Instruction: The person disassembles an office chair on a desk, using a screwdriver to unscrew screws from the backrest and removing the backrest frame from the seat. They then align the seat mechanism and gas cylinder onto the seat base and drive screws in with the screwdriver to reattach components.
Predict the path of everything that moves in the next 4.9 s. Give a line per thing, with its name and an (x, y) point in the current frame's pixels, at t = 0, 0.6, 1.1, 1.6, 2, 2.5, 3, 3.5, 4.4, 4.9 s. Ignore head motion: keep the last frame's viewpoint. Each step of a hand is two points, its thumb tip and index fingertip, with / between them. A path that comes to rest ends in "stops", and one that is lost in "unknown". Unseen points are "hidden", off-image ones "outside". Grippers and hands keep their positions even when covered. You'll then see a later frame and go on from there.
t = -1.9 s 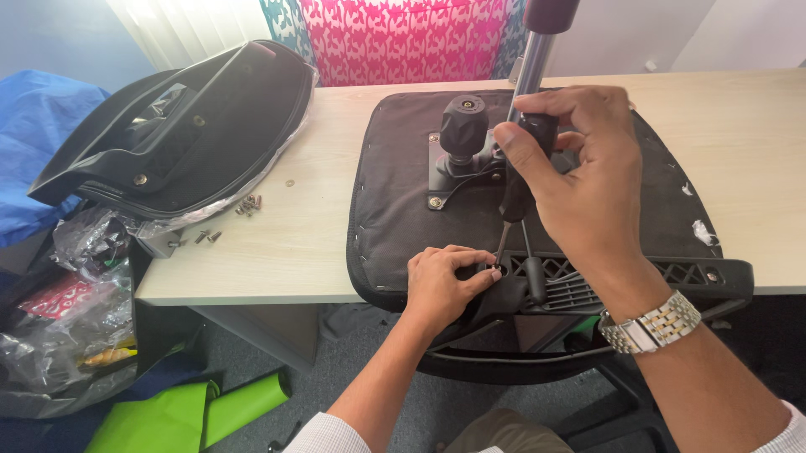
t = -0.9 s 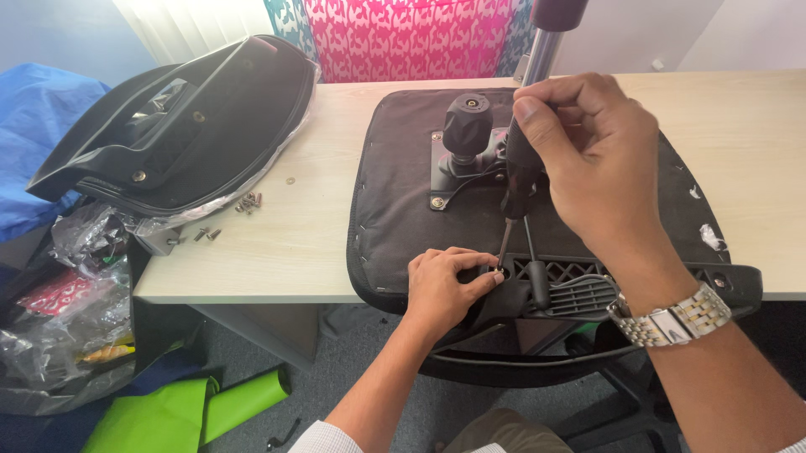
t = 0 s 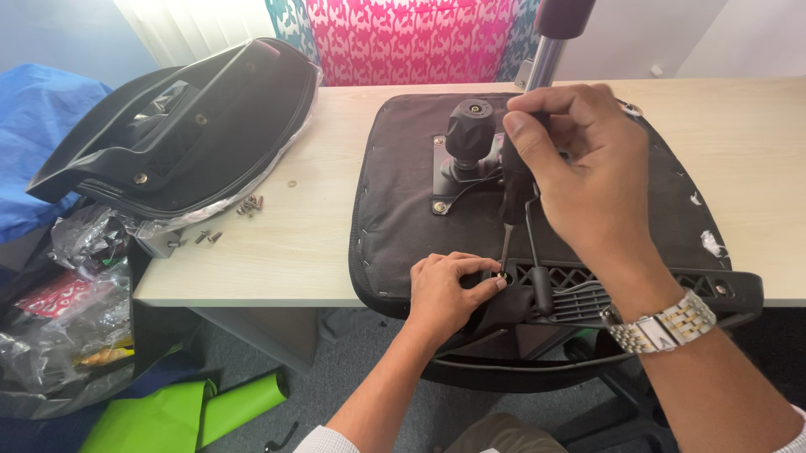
right hand: (516, 118)/(519, 110) (538, 114)/(535, 106) (515, 118)/(514, 105) (511, 128)/(512, 117) (508, 121)/(511, 106) (530, 126)/(532, 109) (532, 123)/(530, 104) (546, 127)/(551, 103) (523, 137)/(523, 116) (560, 131)/(546, 123)

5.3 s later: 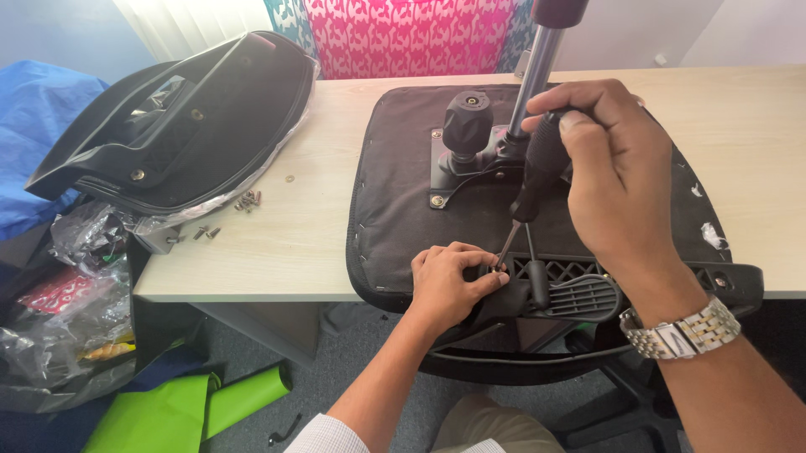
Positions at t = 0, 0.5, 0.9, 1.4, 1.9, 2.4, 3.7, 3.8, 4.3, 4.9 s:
right hand: (565, 114)/(536, 107) (534, 115)/(532, 108) (536, 132)/(541, 120) (501, 136)/(529, 108) (508, 126)/(510, 106) (518, 112)/(515, 94) (513, 124)/(522, 93) (525, 129)/(522, 110) (521, 135)/(509, 105) (500, 143)/(511, 113)

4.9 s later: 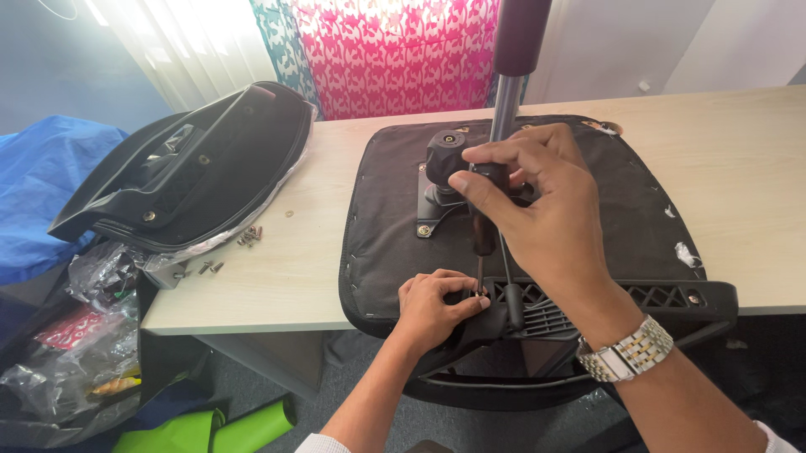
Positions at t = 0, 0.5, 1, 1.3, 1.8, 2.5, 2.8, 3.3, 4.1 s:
right hand: (464, 181)/(472, 155) (486, 163)/(492, 148) (464, 171)/(469, 154) (481, 160)/(474, 150) (466, 188)/(472, 168) (474, 177)/(472, 155) (457, 180)/(470, 157) (492, 170)/(492, 154) (491, 163)/(473, 163)

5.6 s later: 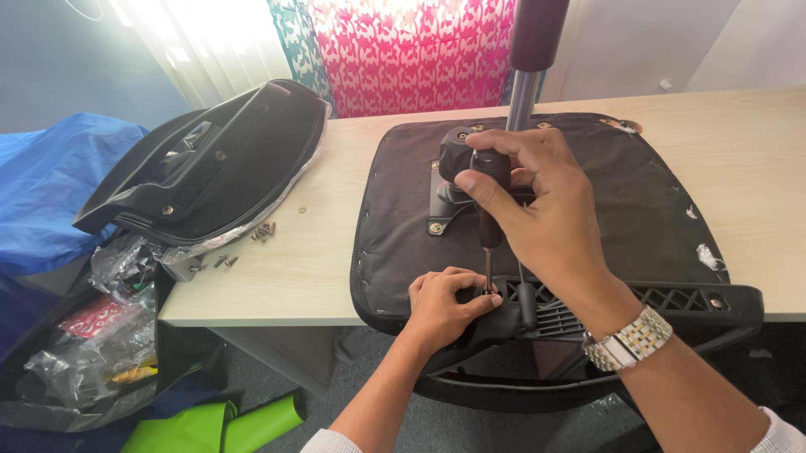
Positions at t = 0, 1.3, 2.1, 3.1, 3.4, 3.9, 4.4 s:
right hand: (470, 178)/(476, 146) (500, 172)/(494, 150) (488, 165)/(494, 146) (516, 163)/(509, 146) (502, 160)/(495, 147) (508, 154)/(487, 141) (506, 169)/(491, 155)

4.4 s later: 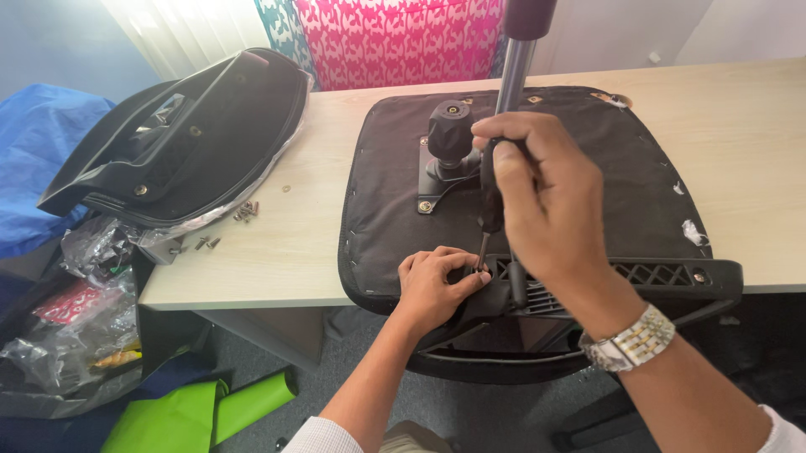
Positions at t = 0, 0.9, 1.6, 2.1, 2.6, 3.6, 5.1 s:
right hand: (500, 145)/(484, 130) (451, 177)/(461, 148) (487, 160)/(467, 142) (458, 166)/(452, 141) (476, 155)/(472, 130) (481, 147)/(478, 130) (494, 137)/(483, 127)

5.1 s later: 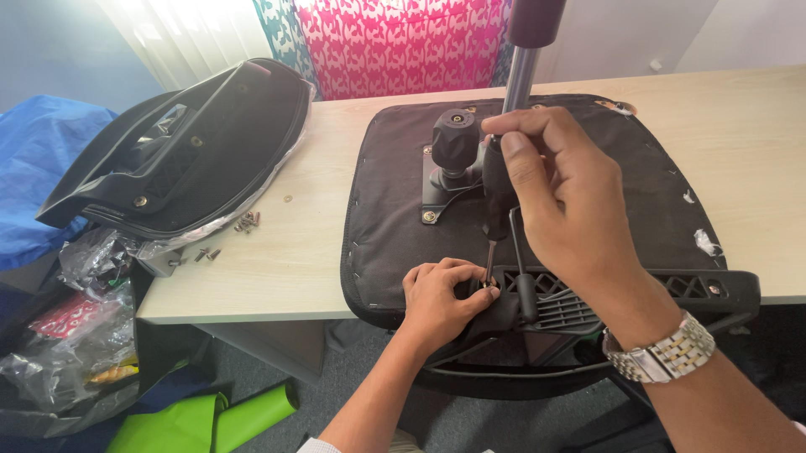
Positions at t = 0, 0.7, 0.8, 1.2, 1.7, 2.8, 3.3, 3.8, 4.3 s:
right hand: (503, 146)/(491, 136) (486, 148)/(492, 135) (501, 153)/(492, 138) (502, 157)/(496, 139) (503, 156)/(489, 140) (482, 157)/(481, 135) (477, 160)/(478, 128) (505, 146)/(501, 119) (507, 148)/(494, 130)

